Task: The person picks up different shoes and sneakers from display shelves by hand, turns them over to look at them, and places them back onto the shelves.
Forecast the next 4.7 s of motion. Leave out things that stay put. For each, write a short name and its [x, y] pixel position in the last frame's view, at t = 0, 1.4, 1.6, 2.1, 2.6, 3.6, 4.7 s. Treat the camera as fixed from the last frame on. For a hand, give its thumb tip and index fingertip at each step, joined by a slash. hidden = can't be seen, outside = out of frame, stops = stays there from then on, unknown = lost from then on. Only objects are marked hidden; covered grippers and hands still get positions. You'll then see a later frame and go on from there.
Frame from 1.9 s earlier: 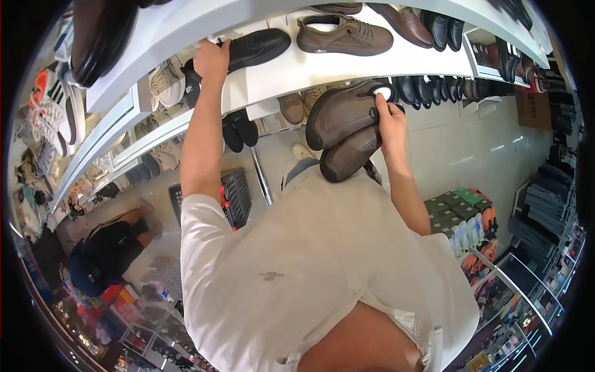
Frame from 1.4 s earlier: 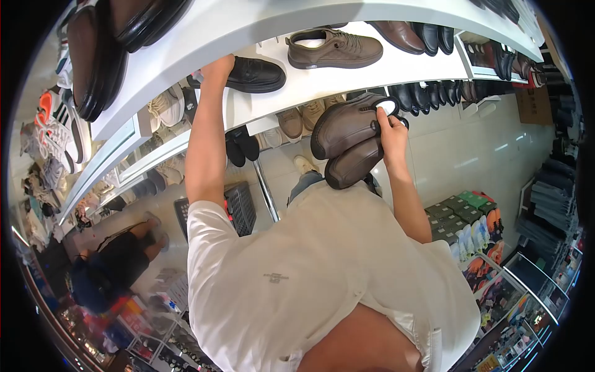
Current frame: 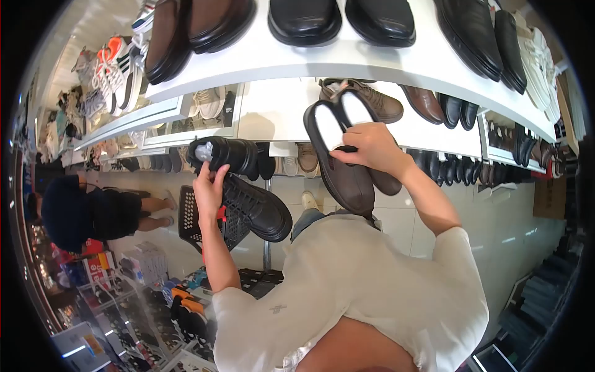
dark brown slip-on shoe: [340, 160] [263, 126] [263, 126] [263, 126] [259, 125] [258, 100] [258, 100]
dark brown slip-on shoe: [370, 139] [252, 100] [244, 94] hidden hidden hidden [272, 62]
black lace-up sneaker: [253, 206] [219, 230] [218, 231] [219, 234] [222, 230] [233, 207] [305, 184]
black lace-up sneaker with paper stuffing: [223, 154] [185, 211] [184, 210] [183, 216] [188, 212] [213, 155] [381, 207]
left hand: [225, 164]/[216, 162] [188, 216]/[184, 214] [187, 215]/[183, 213] [186, 221]/[184, 222] [189, 217]/[189, 219] [230, 172]/[220, 170] [271, 191]/[278, 191]
right hand: [337, 154]/[355, 148] [261, 105]/[252, 89] [252, 93]/[246, 77] [248, 74]/[253, 59] [257, 143]/[241, 119] [235, 160]/[240, 144] [380, 240]/[382, 214]

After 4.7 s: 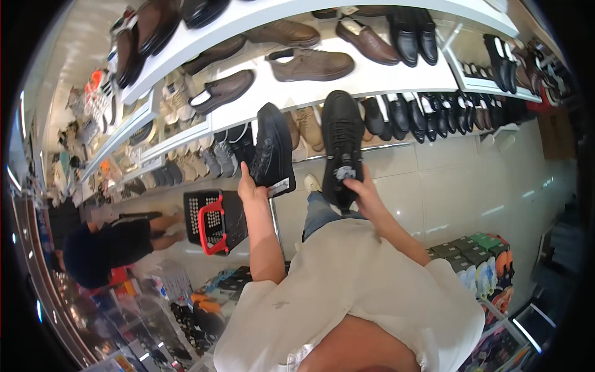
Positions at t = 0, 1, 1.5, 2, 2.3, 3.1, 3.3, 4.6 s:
black lace-up sneaker: [272, 151] [320, 141] [371, 166] [387, 174] [353, 119] [336, 140] [333, 145] [373, 138]
black lace-up sneaker with paper stuffing: [342, 149] [377, 152] [421, 149] [422, 145] [400, 161] [396, 165] [395, 165] [415, 174]
left hand: [240, 163]/[250, 163] [309, 154]/[329, 141] [345, 178]/[336, 154] [387, 204]/[384, 186] [325, 133]/[338, 125] [327, 150]/[325, 136] [346, 158]/[329, 140] [384, 162]/[383, 160]
right hand: [346, 181]/[350, 159] [351, 187]/[392, 155] [365, 188]/[368, 164] [373, 192]/[365, 170] [391, 199]/[395, 178] [394, 200]/[388, 185] [380, 200]/[380, 182] [412, 193]/[438, 183]

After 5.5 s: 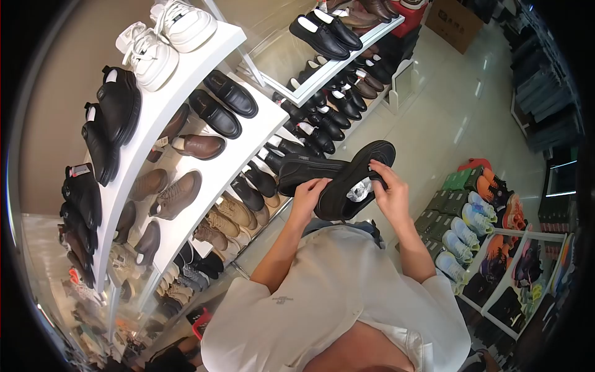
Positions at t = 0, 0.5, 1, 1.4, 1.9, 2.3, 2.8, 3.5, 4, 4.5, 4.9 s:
black lace-up sneaker: [309, 173] [315, 134] [295, 124] [296, 128] [304, 130] [300, 132] [300, 137] [291, 93] [287, 87] [280, 80] [284, 65]
black lace-up sneaker with paper stuffing: [356, 180] [360, 91] [282, 33] hidden hidden hidden [250, 53] hidden hidden hidden hidden
left hand: [325, 182]/[329, 184] [312, 131]/[310, 121] [292, 119]/[286, 110] [298, 119]/[287, 114] [304, 119]/[294, 116] [299, 121]/[290, 117] [297, 127]/[289, 123] [281, 75]/[277, 76] [273, 64]/[272, 73] [269, 60]/[266, 68] [293, 54]/[281, 51]
right hand: [377, 181]/[372, 165] [384, 65]/[381, 59] [280, 3]/outside [249, 11]/[242, 5] [226, 31]/[221, 25] [226, 24]/[223, 17] [224, 25]/[221, 18] [337, 63]/[335, 61] [375, 76]/[375, 76] [373, 73]/[372, 74] [366, 59]/[365, 55]

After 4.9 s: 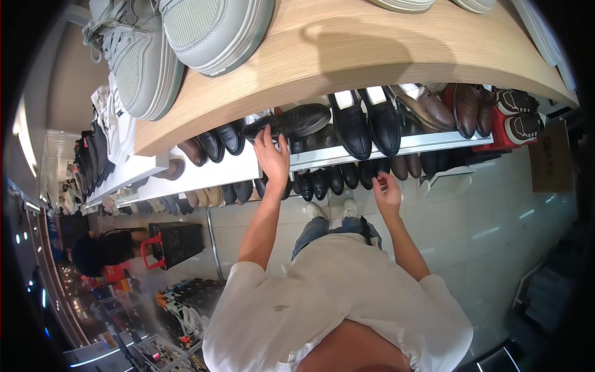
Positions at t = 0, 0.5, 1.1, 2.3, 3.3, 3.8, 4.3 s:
black leather loafer: [351, 124] [345, 109] [334, 147] [315, 264] [315, 253] [311, 273] [312, 265]
black leather loafer with price tag: [381, 120] [381, 120] [381, 120] [377, 109] [374, 157] [360, 204] [362, 229]
left hand: [281, 136]/[269, 126] [287, 239]/[282, 235] [273, 258]/[274, 251] [292, 270]/[317, 254] [340, 274]/[304, 257] [289, 280]/[311, 254] [302, 272]/[312, 254]
right hand: [374, 181]/[379, 175] [334, 130]/[364, 112] [313, 165]/[348, 154] [370, 124]/[390, 100] [383, 200]/[394, 159] [370, 235]/[365, 193] [365, 230]/[354, 226]

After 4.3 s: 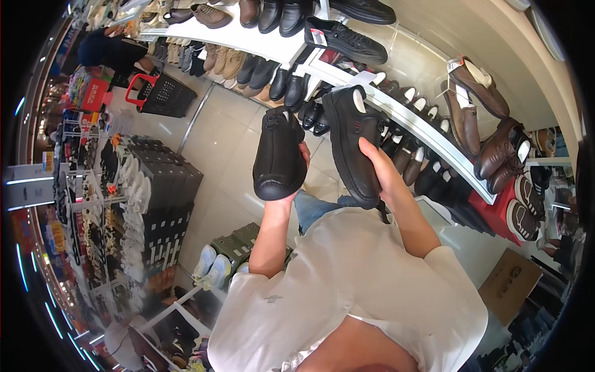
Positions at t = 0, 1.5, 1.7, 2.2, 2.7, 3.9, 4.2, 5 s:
black leather loafer: [280, 154] [265, 148] [260, 160] [222, 171] [161, 185] [134, 80] [166, 51] [188, 66]
black leather loafer with price tag: [355, 145] [353, 125] [331, 128] [232, 141] [155, 165] [143, 73] [164, 57] [166, 80]
left hand: [269, 145]/[291, 137] [253, 154]/[272, 142] [237, 159]/[262, 142] [200, 171]/[222, 151] [157, 190]/[171, 168] [134, 88]/[149, 76] [157, 58]/[162, 60] outside
right hand: [362, 140]/[349, 140] [358, 143]/[364, 125] [337, 147]/[342, 126] [238, 164]/[258, 124] [162, 174]/[155, 161] [135, 75]/[148, 68] [171, 39]/[181, 41] [183, 64]/[187, 80]

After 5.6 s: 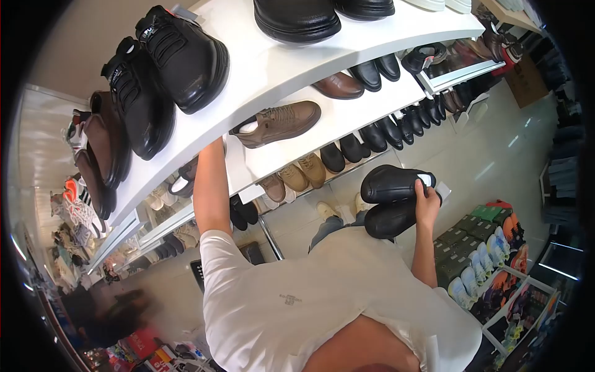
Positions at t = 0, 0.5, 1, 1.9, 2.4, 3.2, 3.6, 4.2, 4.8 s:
black leather loafer: [396, 184] [399, 172] [403, 176] [414, 174] [384, 162] [222, 137] [215, 132] [218, 136] hidden
black leather loafer with price tag: [395, 217] [403, 203] [408, 204] [421, 201] [404, 187] [249, 142] [239, 123] [240, 130] [244, 145]
taupe lace-up shoe: [278, 124] [278, 124] [278, 124] [279, 123] [266, 212] [221, 255] [220, 257] [223, 248] [221, 246]
taupe lace-up shoe with price tag: hidden [279, 170] [285, 158] [285, 154] [291, 233] [244, 271] [242, 272] [244, 265] [243, 261]
left hand: [223, 97]/[224, 97] [248, 160]/[250, 163] [262, 149]/[254, 156] [270, 121]/[261, 128] [256, 225]/[255, 224] [217, 268]/[217, 266] [215, 268]/[215, 266] [216, 259]/[217, 257] [214, 258]/[214, 256]
right hand: [418, 181]/[421, 193] [422, 168]/[423, 179] [425, 170]/[427, 180] [436, 169]/[437, 179] [401, 148]/[408, 156] [216, 101]/[224, 90] [208, 98]/[215, 87] [207, 103]/[213, 91] [227, 110]/[232, 98]

